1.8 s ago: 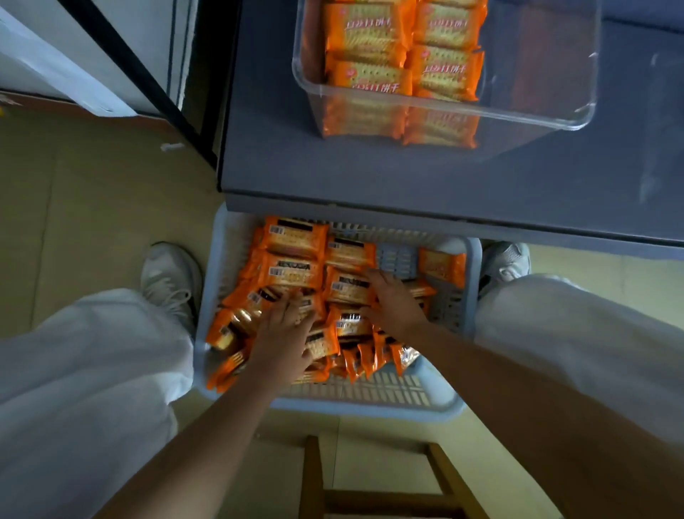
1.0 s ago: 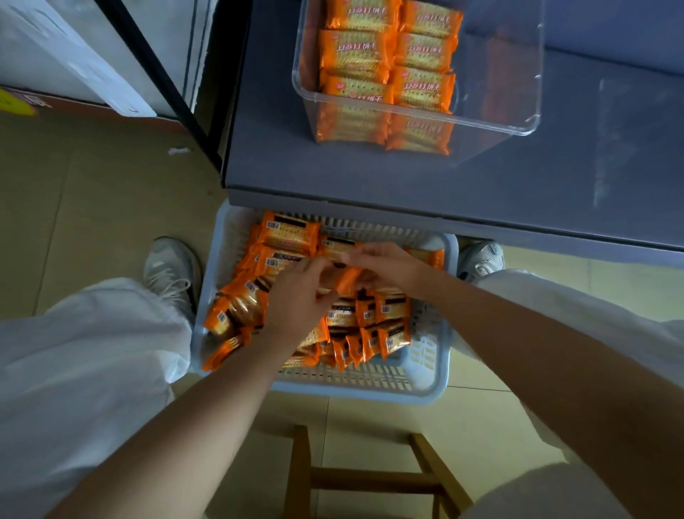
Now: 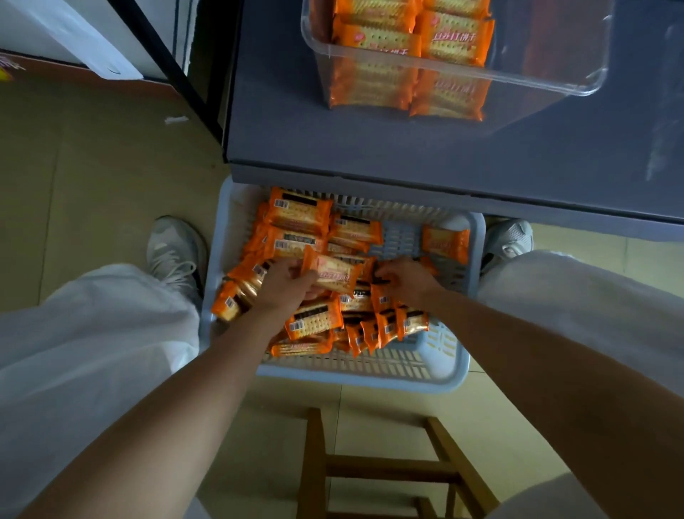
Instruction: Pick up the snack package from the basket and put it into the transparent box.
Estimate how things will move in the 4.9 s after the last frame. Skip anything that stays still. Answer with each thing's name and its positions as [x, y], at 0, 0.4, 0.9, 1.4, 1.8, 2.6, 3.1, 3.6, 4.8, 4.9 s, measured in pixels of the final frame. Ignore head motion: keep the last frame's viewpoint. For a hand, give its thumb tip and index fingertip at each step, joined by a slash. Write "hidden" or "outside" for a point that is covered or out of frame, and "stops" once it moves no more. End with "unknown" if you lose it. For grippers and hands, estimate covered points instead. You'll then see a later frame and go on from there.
orange cracker packet: [336, 272] [322, 269] [343, 277] [349, 256] hidden hidden hidden hidden hidden hidden
orange cracker packet: [378, 295] [380, 288] [373, 246] [353, 232] [372, 161] outside outside outside stops
orange cracker packet: hidden hidden [406, 254] [406, 254] [406, 254] [406, 254] [406, 254] [406, 254] [387, 256] [382, 251]
left hand: [316, 275]/[313, 270] [312, 267]/[307, 258] [320, 251]/[328, 248] [347, 228]/[336, 225] [364, 148]/[360, 156] outside outside outside [319, 271]/[318, 228] [320, 268]/[321, 228]
right hand: [384, 289]/[374, 277] [381, 273]/[377, 275] [414, 233]/[416, 226] [405, 223]/[399, 217] [399, 213]/[402, 130] outside outside outside [382, 253]/[387, 248] [379, 251]/[383, 247]

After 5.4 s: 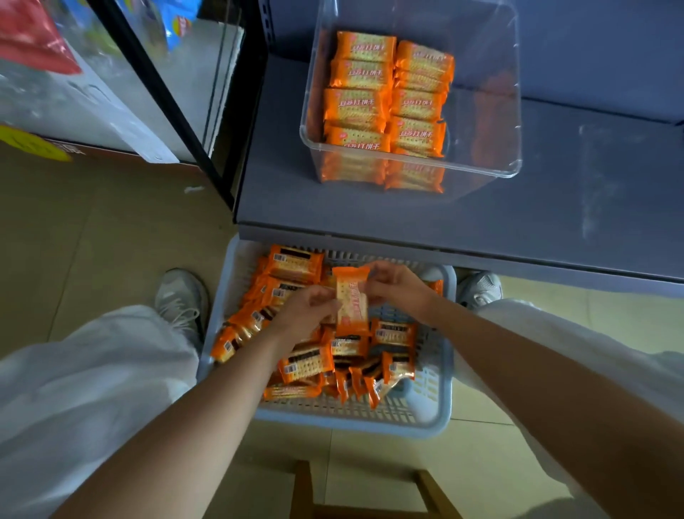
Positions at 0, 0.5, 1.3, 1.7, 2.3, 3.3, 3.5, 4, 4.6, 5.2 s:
orange cracker packet: [351, 299] [342, 297] [292, 299] [293, 301] [307, 290] [324, 288] [319, 285] [313, 284] hidden hidden
orange cracker packet: hidden hidden [341, 281] [340, 286] [356, 279] [367, 274] [367, 259] [354, 276] [354, 263] [406, 101]
left hand: [341, 300]/[341, 296] [337, 312]/[335, 304] [284, 297]/[279, 294] [285, 299]/[275, 293] [297, 282]/[293, 277] [333, 298]/[322, 277] [335, 291]/[326, 274] [346, 290]/[325, 274] [340, 259]/[332, 248] [368, 72]/[370, 88]
right hand: [359, 288]/[358, 280] [359, 284]/[363, 282] [355, 297]/[354, 272] [353, 299]/[352, 279] [379, 276]/[368, 268] [369, 276]/[375, 276] [370, 263]/[377, 264] [379, 256]/[387, 227] [377, 266]/[390, 203] [414, 132]/[419, 78]

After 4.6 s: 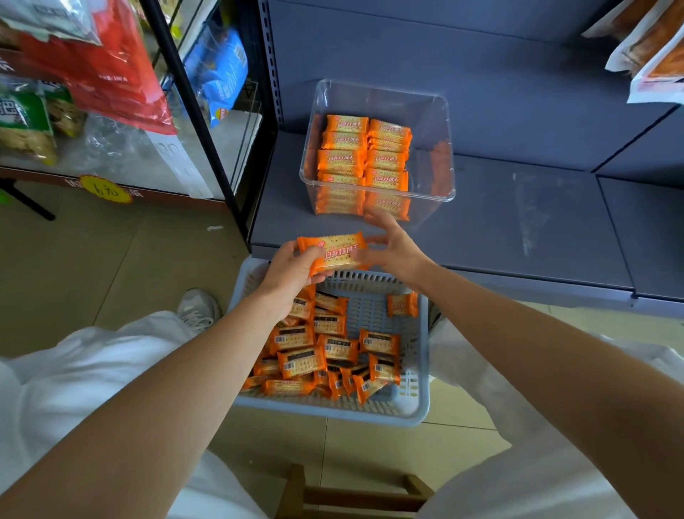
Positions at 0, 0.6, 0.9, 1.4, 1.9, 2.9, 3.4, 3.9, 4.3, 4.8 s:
orange cracker packet: [335, 253] [366, 151] [389, 145] stops
orange cracker packet: [338, 349] [338, 349] [338, 349] [338, 349] [338, 349] [334, 348] [330, 312] [332, 299] [327, 293] [290, 323]
left hand: [325, 248]/[320, 245] [340, 134]/[344, 144] [333, 153]/[325, 128] [333, 163]/[322, 135] [327, 156]/[326, 147] [294, 355]/[299, 323] [301, 332]/[302, 320] [319, 295]/[318, 295] [317, 287]/[311, 285] [281, 315]/[275, 310]
right hand: [350, 252]/[359, 213] [373, 169]/[375, 138] [396, 157]/[404, 133] [394, 162]/[396, 142] [380, 146]/[379, 132] [333, 345]/[329, 332] [339, 318]/[339, 308] [343, 300]/[336, 288] [338, 293]/[335, 282] [331, 336]/[330, 333]

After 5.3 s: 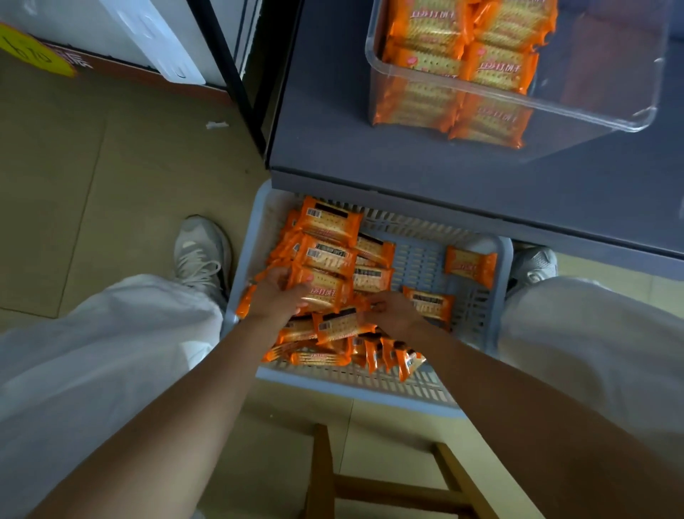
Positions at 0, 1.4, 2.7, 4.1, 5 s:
orange cracker packet: [317, 289] [368, 254] hidden hidden hidden
orange cracker packet: [348, 322] [406, 250] [511, 44] [518, 44] [518, 44]
orange cracker packet: hidden [371, 279] [371, 279] [371, 279] [356, 283]
left hand: [313, 280]/[302, 273] [394, 247]/[386, 241] [439, 56]/[427, 31] [323, 304]/[331, 265] [340, 308]/[342, 267]
right hand: [357, 316]/[365, 301] [409, 283]/[404, 223] [520, 76]/[518, 26] [380, 282]/[376, 276] [387, 272]/[385, 268]

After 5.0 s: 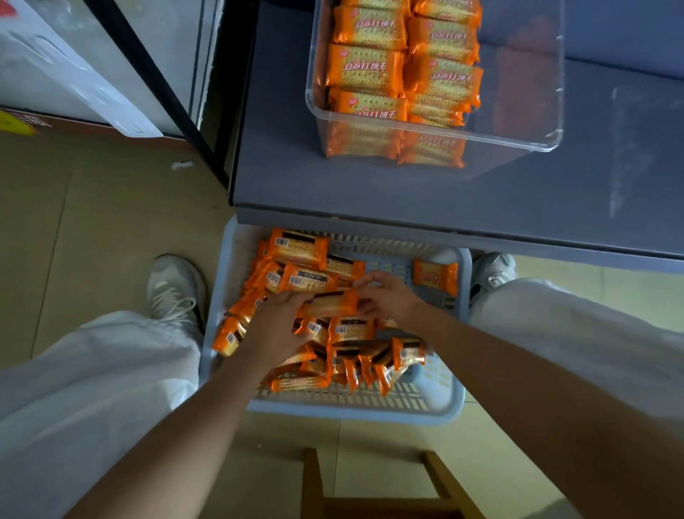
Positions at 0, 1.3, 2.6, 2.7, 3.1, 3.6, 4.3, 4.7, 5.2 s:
orange cracker packet: [329, 304] [329, 288] [306, 301] [309, 299] [314, 280] [326, 262] hidden hidden hidden
orange cracker packet: [352, 329] [352, 329] [373, 319] [373, 309] [381, 280] [379, 271] [478, 54] [447, 121] [440, 117]
left hand: [314, 330]/[313, 291] [329, 286]/[323, 279] [299, 299]/[292, 297] [303, 295]/[298, 291] [312, 283]/[316, 284] [362, 267]/[356, 263] [395, 82]/[384, 55] [382, 123]/[370, 104] [383, 120]/[369, 103]
right hand: [356, 291]/[354, 288] [345, 297]/[340, 281] [386, 313]/[381, 298] [399, 310]/[389, 295] [420, 289]/[409, 268] [422, 266]/[411, 240] [486, 106]/[491, 32] [468, 141]/[460, 95] [456, 140]/[455, 101]

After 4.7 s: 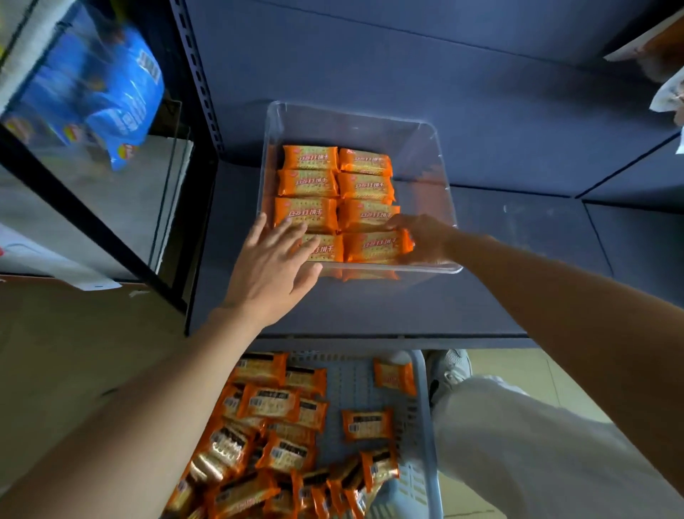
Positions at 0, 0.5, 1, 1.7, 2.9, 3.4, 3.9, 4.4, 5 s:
orange cracker packet: [379, 467] [379, 467] [379, 467] [369, 460] [299, 438] [292, 443] [281, 426] [288, 422] hidden
orange cracker packet: hidden hidden [363, 498] [363, 498] [363, 498] [362, 492] [351, 435] [338, 424] [323, 375]
left hand: [320, 263]/[311, 242] [321, 261]/[310, 242] [287, 310]/[294, 290] [284, 457]/[293, 412] [288, 440]/[287, 433] [283, 442]/[279, 436] [275, 427]/[270, 424] [288, 411]/[308, 411] [313, 357]/[312, 358]
right hand: [398, 261]/[386, 224] [388, 261]/[382, 230] [345, 268]/[344, 267] [360, 458]/[356, 447] [349, 438]/[340, 430] [352, 478]/[353, 480] [372, 405]/[375, 405] [372, 392]/[374, 396] [344, 387]/[340, 329]

